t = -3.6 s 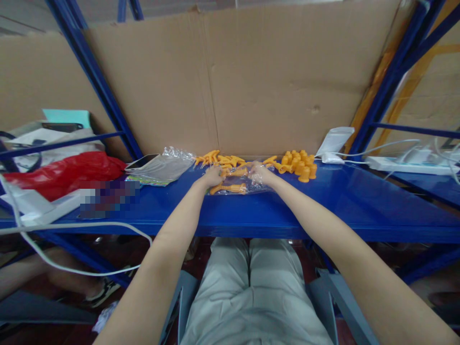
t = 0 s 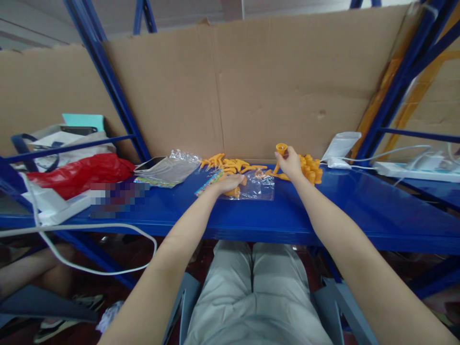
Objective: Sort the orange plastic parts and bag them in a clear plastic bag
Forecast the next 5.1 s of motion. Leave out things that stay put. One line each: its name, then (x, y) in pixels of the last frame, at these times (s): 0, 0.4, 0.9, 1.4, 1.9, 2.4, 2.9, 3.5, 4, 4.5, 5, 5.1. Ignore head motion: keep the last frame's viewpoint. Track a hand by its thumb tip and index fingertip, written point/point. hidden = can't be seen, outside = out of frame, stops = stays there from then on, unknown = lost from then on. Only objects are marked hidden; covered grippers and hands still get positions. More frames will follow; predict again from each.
orange plastic stem with flared end: (282, 151) (276, 162) (274, 173) (281, 178) (286, 177) (284, 183) (259, 180) (258, 182) (255, 175) (246, 175) (242, 173) (242, 173)
left hand: (244, 175)/(246, 184) (244, 176)/(246, 185) (243, 176)/(245, 185) (243, 176)/(245, 185) (244, 176)/(245, 184) (244, 176)/(246, 183) (243, 176)/(245, 178) (243, 177)/(243, 179) (241, 170)/(242, 173) (239, 166)/(240, 169) (234, 167)/(234, 167) (234, 167)/(233, 167)
right hand: (276, 153)/(277, 151) (271, 165)/(271, 162) (269, 177)/(268, 175) (281, 184)/(278, 178) (291, 180)/(289, 177) (293, 187)/(292, 188) (267, 183)/(267, 185) (266, 185)/(266, 186) (262, 178)/(262, 179) (254, 175)/(256, 174) (255, 171)/(253, 170) (256, 171)/(252, 169)

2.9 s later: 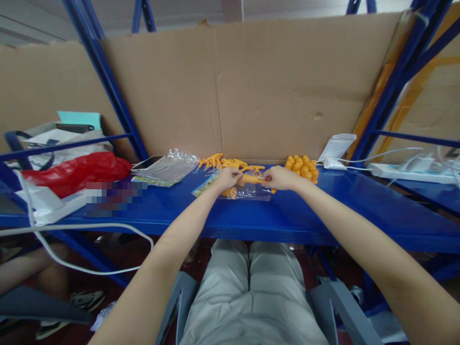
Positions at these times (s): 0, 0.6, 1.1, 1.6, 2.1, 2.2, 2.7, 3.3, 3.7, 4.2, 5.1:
orange plastic stem with flared end: (257, 180) (255, 182) (252, 175) (244, 175) (240, 173) (240, 173) (242, 174) (242, 177) (242, 177) (242, 175) hidden
left hand: (240, 175)/(243, 177) (241, 177)/(241, 179) (239, 170)/(240, 172) (236, 166)/(238, 169) (232, 167)/(232, 166) (232, 167)/(231, 167) (234, 168)/(236, 171) (237, 173)/(241, 173) (236, 174)/(239, 173) (235, 172)/(239, 170) (248, 165)/(252, 167)
right hand: (264, 183)/(264, 185) (263, 184)/(263, 185) (260, 178)/(259, 179) (252, 174)/(253, 174) (253, 171)/(251, 170) (254, 171)/(250, 169) (255, 173)/(253, 170) (250, 178)/(250, 179) (249, 180)/(243, 176) (249, 173)/(249, 168) (249, 171)/(250, 171)

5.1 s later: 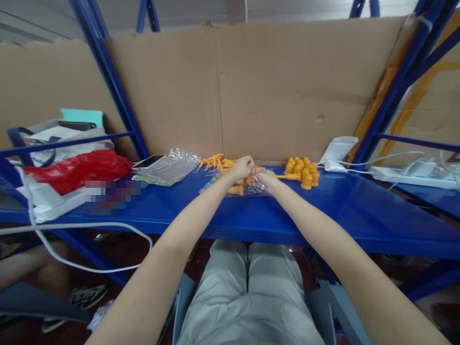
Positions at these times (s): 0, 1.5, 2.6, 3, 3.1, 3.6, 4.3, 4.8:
left hand: (249, 166)/(253, 168) (241, 174)/(243, 168) (240, 173)/(243, 166) (240, 173)/(244, 166) (240, 173)/(244, 166) (240, 171)/(245, 166) (241, 174)/(243, 168) (242, 174)/(245, 171)
right hand: (249, 172)/(251, 173) (238, 182)/(239, 185) (237, 186)/(236, 187) (239, 187)/(236, 186) (239, 187)/(237, 187) (239, 186)/(237, 186) (240, 187)/(239, 188) (257, 177)/(256, 182)

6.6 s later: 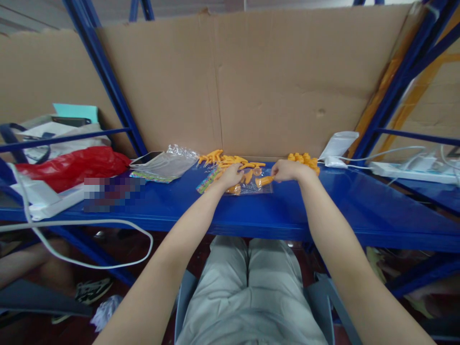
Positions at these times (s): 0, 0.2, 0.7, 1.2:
orange plastic stem with flared end: (268, 179) (259, 181) (250, 180) (252, 177)
left hand: (242, 171)/(244, 166) (241, 170)/(244, 165) (228, 165)/(228, 164) (231, 166)/(233, 169)
right hand: (278, 179)/(274, 182) (269, 181)/(262, 183) (262, 181)/(255, 184) (259, 180)/(253, 181)

